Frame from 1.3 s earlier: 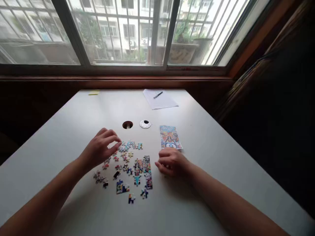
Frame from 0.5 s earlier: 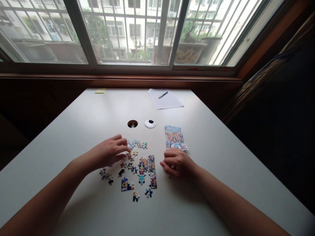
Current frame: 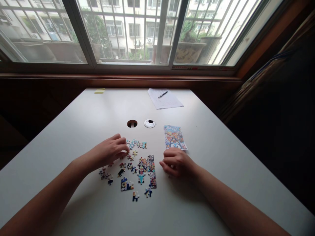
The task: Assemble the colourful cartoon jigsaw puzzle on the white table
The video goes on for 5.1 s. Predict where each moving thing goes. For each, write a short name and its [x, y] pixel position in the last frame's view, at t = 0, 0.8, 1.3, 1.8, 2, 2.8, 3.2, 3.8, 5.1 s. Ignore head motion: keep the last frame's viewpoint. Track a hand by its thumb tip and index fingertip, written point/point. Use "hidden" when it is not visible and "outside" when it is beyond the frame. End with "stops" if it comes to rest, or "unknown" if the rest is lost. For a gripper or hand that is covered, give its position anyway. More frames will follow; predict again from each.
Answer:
small orange-yellow jigsaw piece: [128, 154] [126, 152] [125, 152] [124, 152] [124, 152] [124, 152] [124, 152] [125, 152] [144, 159]
left hand: [125, 153]/[129, 155] [124, 152]/[128, 153] [124, 151]/[128, 153] [124, 154]/[124, 153] [123, 151]/[124, 153] [123, 155]/[124, 153] [124, 155]/[125, 152] [124, 156]/[126, 153] [144, 160]/[142, 159]
right hand: [162, 163]/[172, 169] [162, 163]/[172, 169] [162, 162]/[172, 169] [162, 163]/[173, 169] [162, 163]/[173, 169] [162, 163]/[173, 169] [162, 163]/[171, 169] [161, 162]/[172, 169] [155, 161]/[152, 157]

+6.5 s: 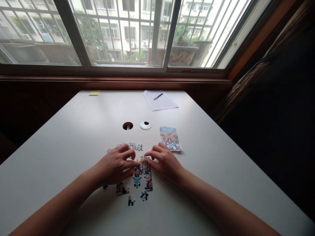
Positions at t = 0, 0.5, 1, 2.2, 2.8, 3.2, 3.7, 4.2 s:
left hand: [134, 168]/[140, 166] [134, 168]/[140, 166] [134, 169]/[140, 166] [134, 168]/[142, 162] [133, 165]/[142, 159] [115, 139]/[119, 139] [90, 129]/[92, 127] [96, 135]/[97, 128]
right hand: [146, 160]/[145, 158] [147, 161]/[145, 161] [147, 164]/[143, 162] [148, 164]/[144, 161] [154, 155]/[149, 153] [162, 145]/[158, 145] [166, 142]/[162, 140] [166, 144]/[161, 142]

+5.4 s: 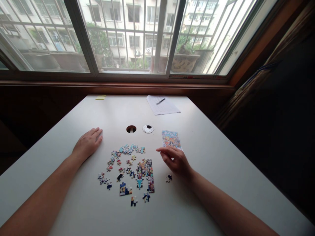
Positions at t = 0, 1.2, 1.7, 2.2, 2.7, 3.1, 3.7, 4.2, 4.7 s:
right hand: [163, 154]/[157, 152] [163, 154]/[157, 153] [163, 154]/[157, 153] [162, 155]/[157, 154] [161, 156]/[156, 155] [161, 156]/[155, 156] [161, 158]/[155, 158] stops

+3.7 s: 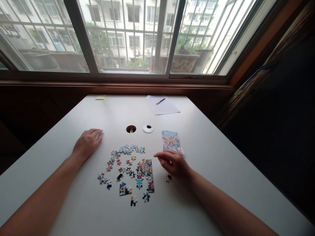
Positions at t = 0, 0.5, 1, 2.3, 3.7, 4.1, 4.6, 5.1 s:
small orange multicoloured jigsaw piece: [129, 163] [129, 163] [129, 163] [128, 162] [134, 159] [139, 159] stops
left hand: [101, 136]/[102, 131] [115, 143]/[117, 143] [123, 161]/[127, 163] [126, 161]/[125, 165] [132, 159]/[132, 161] [137, 158]/[135, 161] [137, 160]/[135, 163] [138, 163]/[140, 161]

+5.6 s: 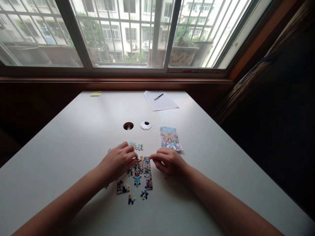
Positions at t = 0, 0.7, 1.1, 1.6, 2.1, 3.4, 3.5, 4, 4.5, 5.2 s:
left hand: [135, 160]/[137, 160] [133, 159]/[135, 161] [133, 165]/[137, 166] stops
right hand: [156, 160]/[149, 159] [149, 170]/[141, 162] [148, 171]/[142, 162] [148, 170]/[142, 160] [148, 170]/[142, 159] unknown

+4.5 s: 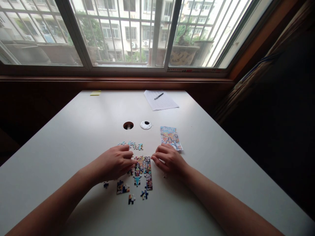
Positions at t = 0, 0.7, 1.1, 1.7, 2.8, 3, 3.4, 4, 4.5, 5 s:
left hand: [134, 166]/[139, 165] [133, 166]/[138, 165] [133, 166]/[138, 165] [132, 165]/[138, 166] [132, 165]/[138, 165] [132, 166]/[139, 165] [133, 165]/[139, 165] [133, 164]/[139, 163] [134, 164]/[137, 163] [129, 157]/[134, 157]
right hand: [153, 158]/[154, 160] [153, 160]/[153, 163] [152, 160]/[153, 163] [153, 160]/[153, 163] [149, 167]/[143, 159] stops

